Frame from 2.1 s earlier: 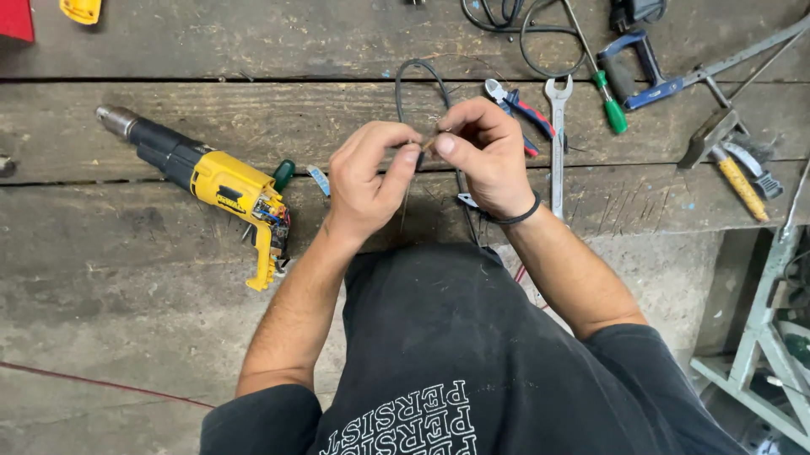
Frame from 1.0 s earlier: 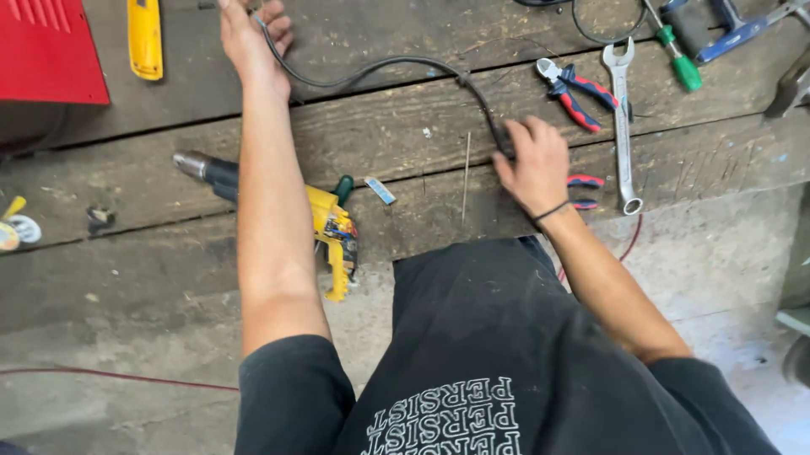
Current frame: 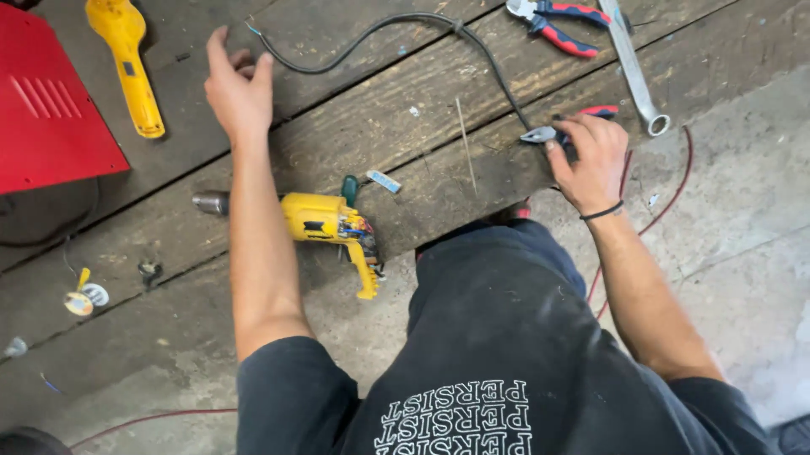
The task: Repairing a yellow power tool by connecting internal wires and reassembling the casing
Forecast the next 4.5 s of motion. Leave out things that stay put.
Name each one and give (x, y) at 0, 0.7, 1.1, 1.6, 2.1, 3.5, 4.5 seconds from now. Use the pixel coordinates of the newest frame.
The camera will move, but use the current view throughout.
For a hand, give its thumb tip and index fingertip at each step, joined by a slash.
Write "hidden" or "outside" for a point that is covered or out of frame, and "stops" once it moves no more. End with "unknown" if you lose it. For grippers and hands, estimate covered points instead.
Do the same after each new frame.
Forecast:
left hand: (269, 63)/(228, 33) (702, 314)/(712, 292) (749, 263)/(745, 248) outside outside outside outside
right hand: (551, 145)/(555, 130) (643, 303)/(640, 295) (695, 266)/(690, 257) outside/(798, 259) outside outside outside

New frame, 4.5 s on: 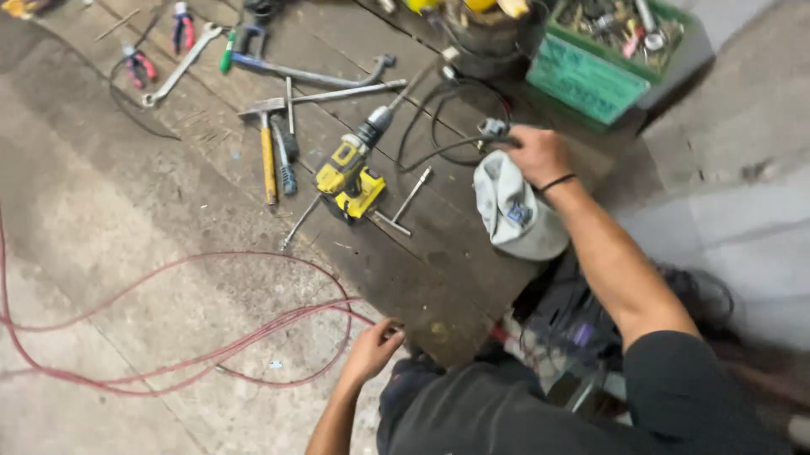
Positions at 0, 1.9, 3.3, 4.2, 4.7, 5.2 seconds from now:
test cable with alligator clips and white plug: (424, 154) outside outside outside outside outside
left hand: (403, 336)/(403, 327) outside outside outside outside outside
right hand: (495, 146)/(506, 141) outside outside outside unknown

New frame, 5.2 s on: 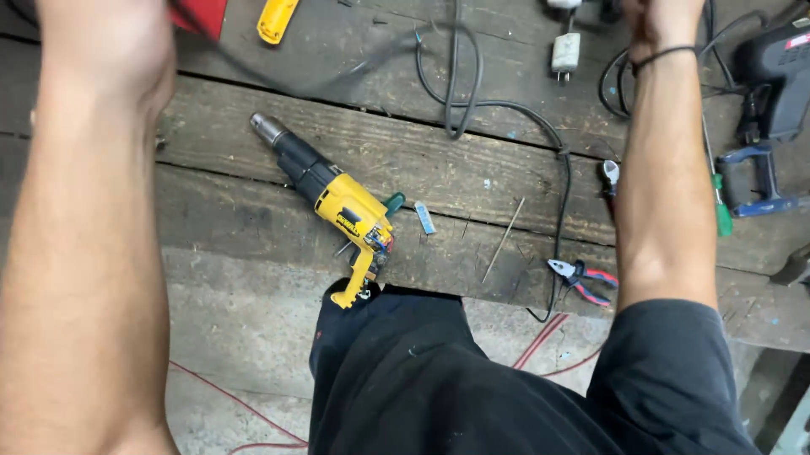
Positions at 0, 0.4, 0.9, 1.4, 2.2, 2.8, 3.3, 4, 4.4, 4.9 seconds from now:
black power cord with stripped wire ends: (561, 149) (561, 149) (561, 149) (561, 149) (563, 151) (611, 146) (603, 134) (589, 131) (575, 132) (593, 132)
test cable with alligator clips and white plug: (323, 86) (313, 27) (322, 94) (327, 128) (293, 65) (354, 98) (315, 88) (320, 97) (308, 111) (314, 118)
left hand: outside outside outside (409, 187)/(431, 164) (359, 33)/outside (465, 98)/(465, 57) (422, 90)/(417, 87) (428, 94)/(422, 99) (450, 90)/(440, 99) (472, 98)/(459, 99)

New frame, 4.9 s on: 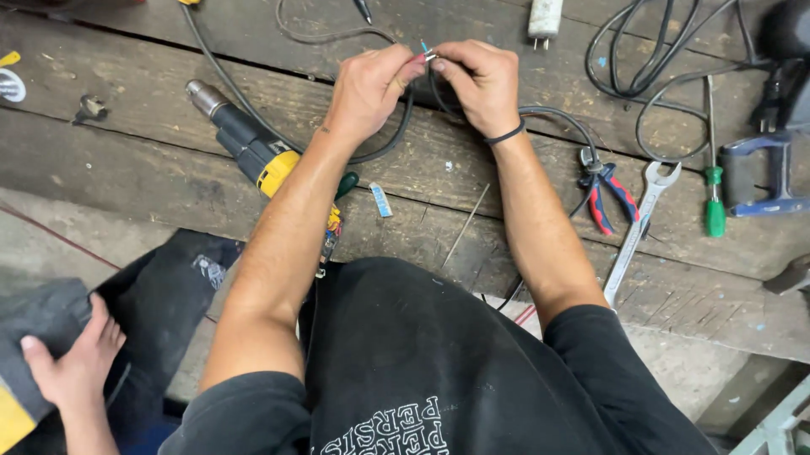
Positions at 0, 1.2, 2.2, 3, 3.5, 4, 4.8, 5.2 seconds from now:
black power cord with stripped wire ends: (563, 116) (553, 125) (551, 118) (570, 129) (540, 120) (538, 100) (546, 103) (547, 103)
test cable with alligator clips and white plug: (234, 91) (242, 124) (245, 116) (243, 114) hidden hidden (251, 114) (251, 114)
left hand: (422, 70)/(410, 70) (425, 80)/(400, 79) (416, 68)/(418, 77) (351, 36)/(348, 43) unknown
right hand: (433, 61)/(434, 58) (436, 64)/(433, 65) (429, 69)/(431, 52) (465, 44)/(465, 38) (413, 11)/(408, 5) (421, 84)/(420, 66) (438, 35)/(436, 29) (432, 34)/(431, 31)

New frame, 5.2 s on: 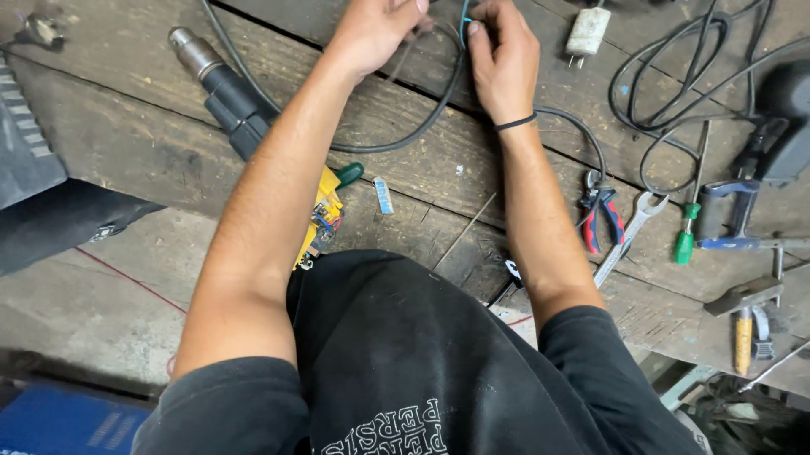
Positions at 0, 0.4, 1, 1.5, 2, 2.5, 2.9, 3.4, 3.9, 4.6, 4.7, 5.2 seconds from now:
test cable with alligator clips and white plug: (247, 76) (254, 78) (258, 82) (257, 84) (255, 84) (248, 71) (251, 78) (252, 77) (250, 75) (418, 140) (421, 139) outside
left hand: (424, 5)/(425, 19) (447, 19)/(448, 7) (455, 10)/(455, 9) outside/(418, 11) (426, 16)/(424, 6) (425, 7)/outside (445, 26)/(442, 16) (446, 21)/(443, 20) (451, 20)/(453, 13) (451, 29)/(456, 14) (459, 22)/(454, 20) (434, 21)/outside
right hand: (475, 27)/(475, 23) (480, 15)/(477, 14) (480, 13)/(481, 19) (479, 14)/(481, 21) (473, 20)/(474, 22) (474, 23)/(473, 18) (474, 24)/(473, 19) (474, 23)/(472, 21) (473, 22)/(470, 19) (468, 30)/(472, 19) (468, 22)/(480, 21) (494, 35)/(500, 29)

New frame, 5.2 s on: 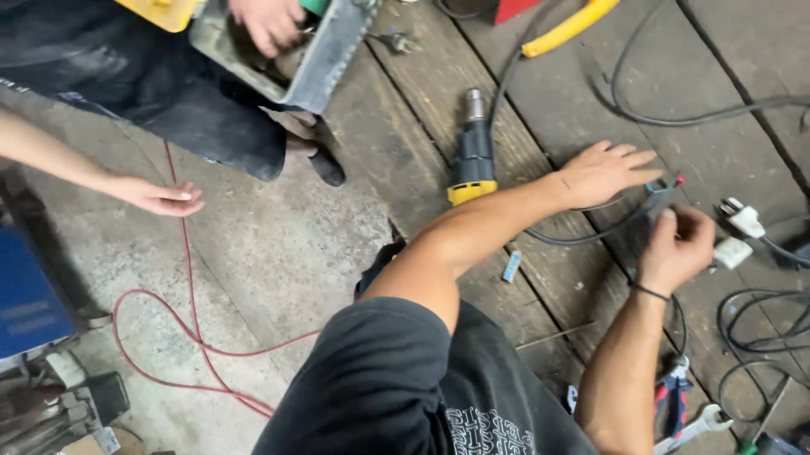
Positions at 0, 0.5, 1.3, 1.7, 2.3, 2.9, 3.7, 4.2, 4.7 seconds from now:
black hole saw cup: hidden hidden hidden (366, 19) (369, 54) (355, 22) stops
rusty metal hole saw: hidden outside outside outside outside (261, 29) (294, 59) (270, 47) (268, 28)
green tape roll: hidden outside outside outside outside outside (283, 63) (253, 64) (243, 53)
left hand: (619, 182)/(647, 175) (326, 145)/(339, 138) (207, 91)/(218, 82) (247, 4)/outside outside (276, 56)/(280, 15) (287, 56)/(301, 31) (263, 68)/(249, 66) (250, 31)/(249, 8)
right hand: (666, 212)/(673, 211) (574, 201)/(582, 206) (294, 4)/outside (372, 50)/(385, 25) (383, 69)/(390, 50) (317, 11)/outside outside outside unknown

